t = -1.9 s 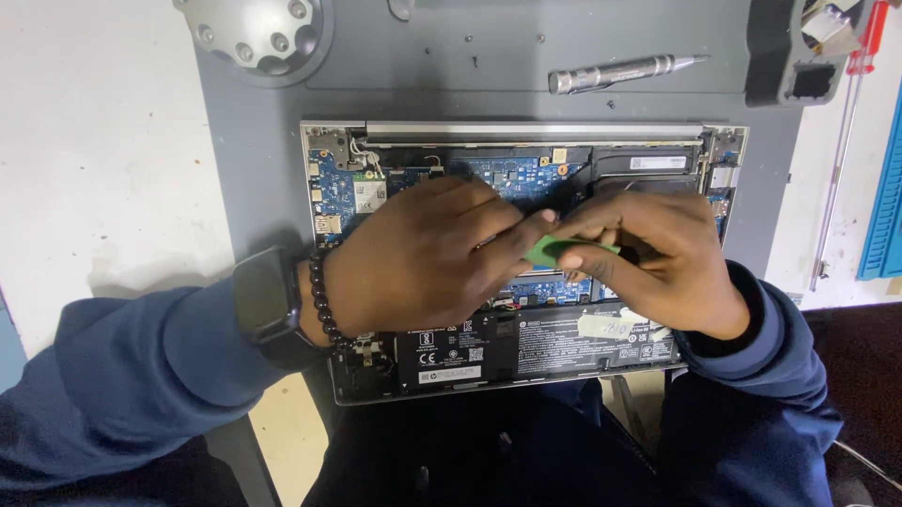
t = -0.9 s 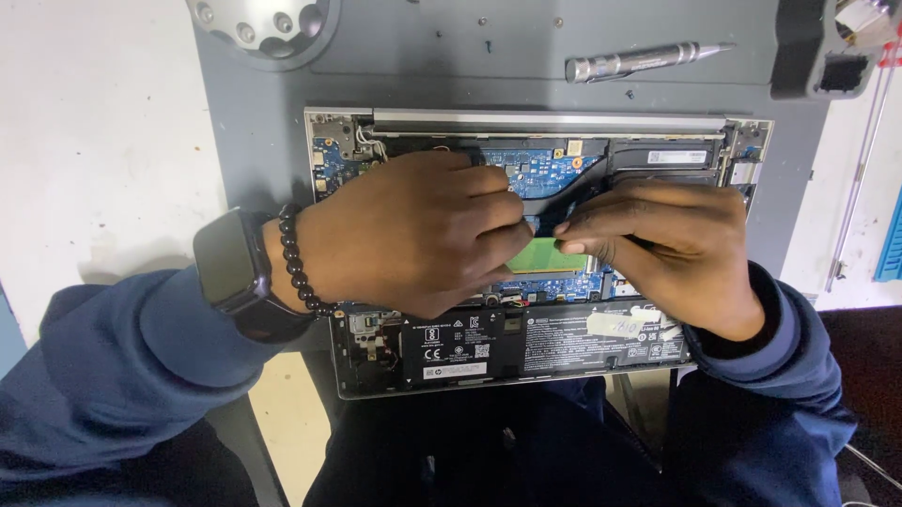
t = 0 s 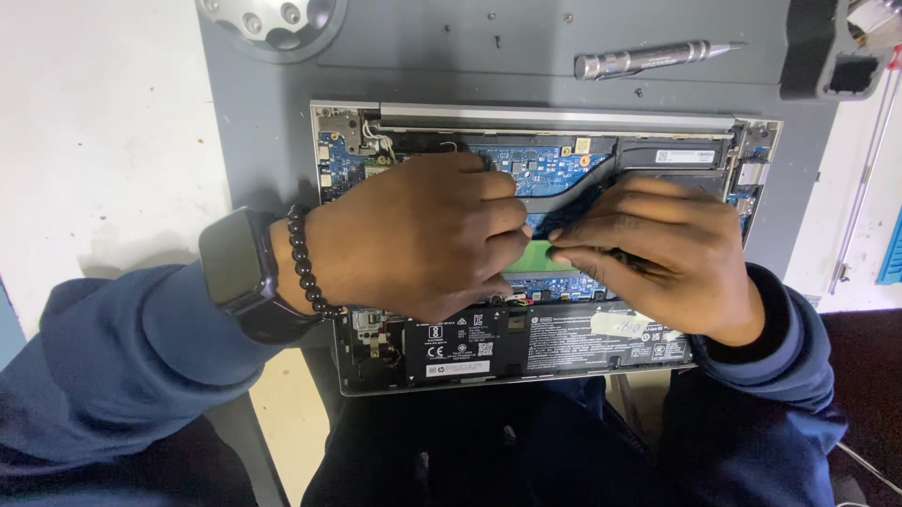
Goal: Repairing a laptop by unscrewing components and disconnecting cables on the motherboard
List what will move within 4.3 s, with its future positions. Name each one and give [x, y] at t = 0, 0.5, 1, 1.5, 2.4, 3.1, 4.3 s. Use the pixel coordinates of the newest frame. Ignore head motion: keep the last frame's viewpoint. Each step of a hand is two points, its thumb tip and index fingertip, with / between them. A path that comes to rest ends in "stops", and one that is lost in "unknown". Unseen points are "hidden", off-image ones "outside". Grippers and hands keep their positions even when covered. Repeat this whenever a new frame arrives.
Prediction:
black RAM module: hidden hidden hidden hidden hidden outside [591, 217]
left hand: [510, 293]/[501, 247] [481, 276]/[474, 253] [495, 253]/[437, 276] [532, 254]/[493, 246] [505, 230]/[513, 222] [516, 237]/[519, 230] [549, 256]/[574, 211]
right hand: [556, 255]/[555, 246] [560, 278]/[548, 253] [559, 274]/[561, 257] [559, 268]/[565, 254] outside outside [632, 225]/[644, 239]

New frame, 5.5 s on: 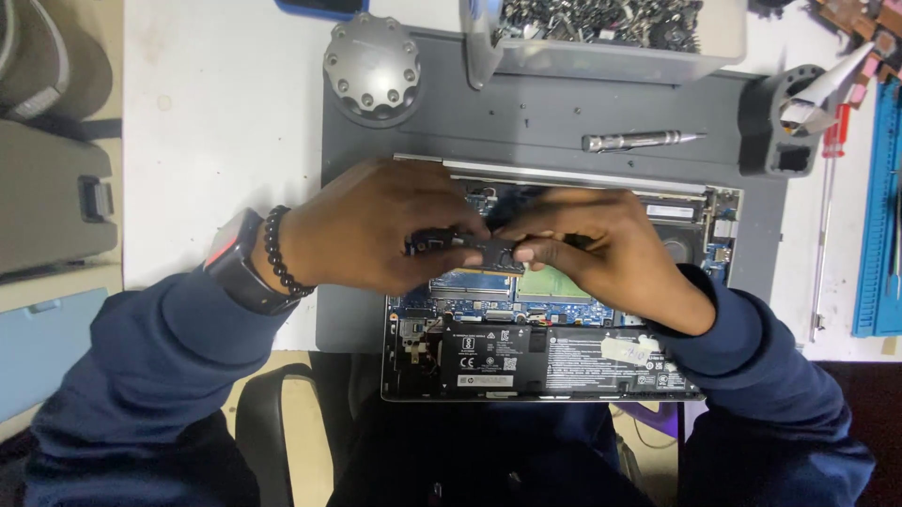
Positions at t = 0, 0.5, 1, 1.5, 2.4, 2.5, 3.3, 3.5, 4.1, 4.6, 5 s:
black RAM module: [465, 252] [473, 264] [469, 271] [463, 269] [465, 268] [465, 268] [486, 268] stops
left hand: [476, 256]/[483, 235] [469, 264]/[448, 259] [466, 269]/[458, 266] [456, 267]/[436, 267] [445, 264]/[432, 273] [446, 258]/[423, 272] [477, 269]/[464, 271] [472, 295]/[475, 289] [487, 291]/[484, 288] [496, 298]/[510, 270] [487, 261]/[500, 251]
right hand: [514, 252]/[502, 236] [495, 253]/[488, 254] [487, 265]/[481, 259] [488, 279]/[483, 268] [491, 266]/[478, 260] [493, 261]/[479, 265] [526, 208]/[507, 215] [543, 192]/[525, 200] [538, 194]/[521, 202] [618, 170]/[594, 171] outside

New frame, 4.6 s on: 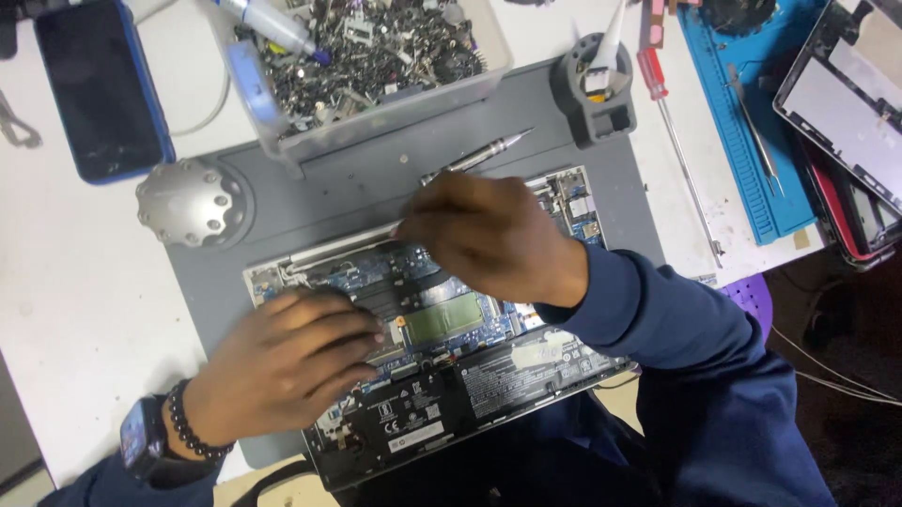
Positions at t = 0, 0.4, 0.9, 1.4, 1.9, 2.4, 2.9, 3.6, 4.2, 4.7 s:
white tapered tube: [607, 49] [607, 49] [604, 49] [632, 50] [633, 49] [610, 51] [605, 61] hidden hidden [617, 54]
left hand: [379, 371]/[383, 339] [354, 343]/[364, 328] [338, 323]/[344, 307] [238, 306]/[267, 279] [245, 305]/[277, 280] [253, 306]/[279, 286] [253, 312]/[278, 291] [258, 315]/[279, 292] [359, 341]/[363, 287] [354, 323]/[355, 288]
right hand: [414, 230]/[402, 234] outside [599, 94]/[606, 64] [634, 61]/[624, 45] [622, 58]/[614, 37] [596, 51]/[613, 18] [595, 86]/[598, 59] [600, 80]/[608, 73] [577, 64]/[590, 50] [512, 196]/[501, 173]

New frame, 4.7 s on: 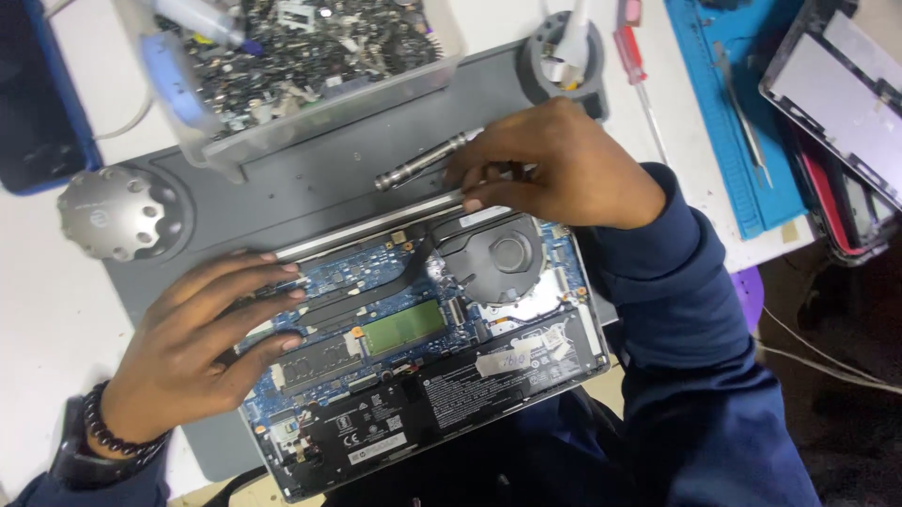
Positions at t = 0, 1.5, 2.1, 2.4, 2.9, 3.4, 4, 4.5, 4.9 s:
left hand: [298, 340]/[299, 303] [185, 286]/[232, 265] [176, 329]/[226, 299] [259, 310]/[255, 301] [265, 278]/[269, 255] [249, 253]/[263, 257] [287, 257]/[256, 254] [259, 417]/[273, 418] [283, 410]/[276, 425]
right hand: [462, 202]/[449, 177] [407, 230]/[400, 202] [416, 207]/[413, 204] [421, 207]/[413, 200] [423, 212]/[419, 203] [422, 210]/[419, 203] [421, 203]/[423, 198] [420, 197]/[422, 193] [419, 191]/[423, 192]

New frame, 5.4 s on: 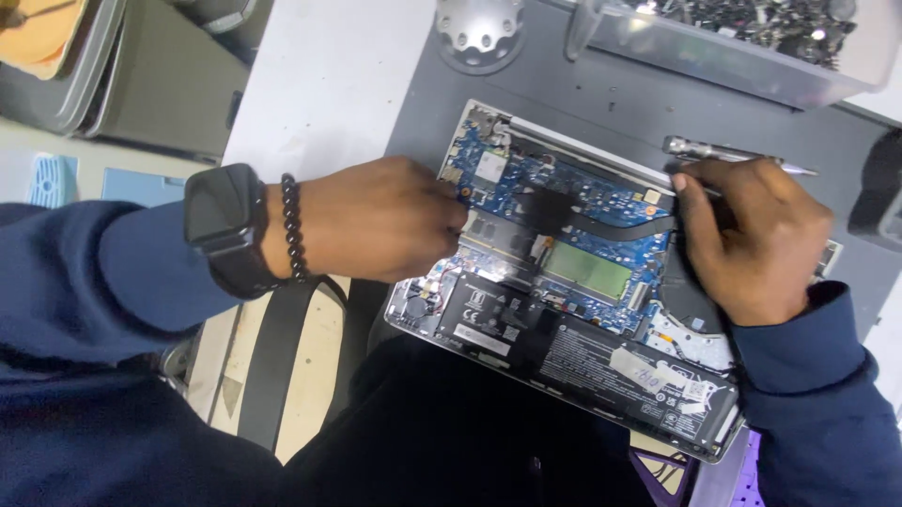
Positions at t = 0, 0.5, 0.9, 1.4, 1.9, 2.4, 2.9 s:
left hand: [445, 243]/[409, 252] [490, 270]/[467, 259] [528, 292]/[535, 270] [528, 295]/[536, 298] [540, 330]/[553, 305] [553, 326]/[580, 313] [564, 364]/[587, 319]

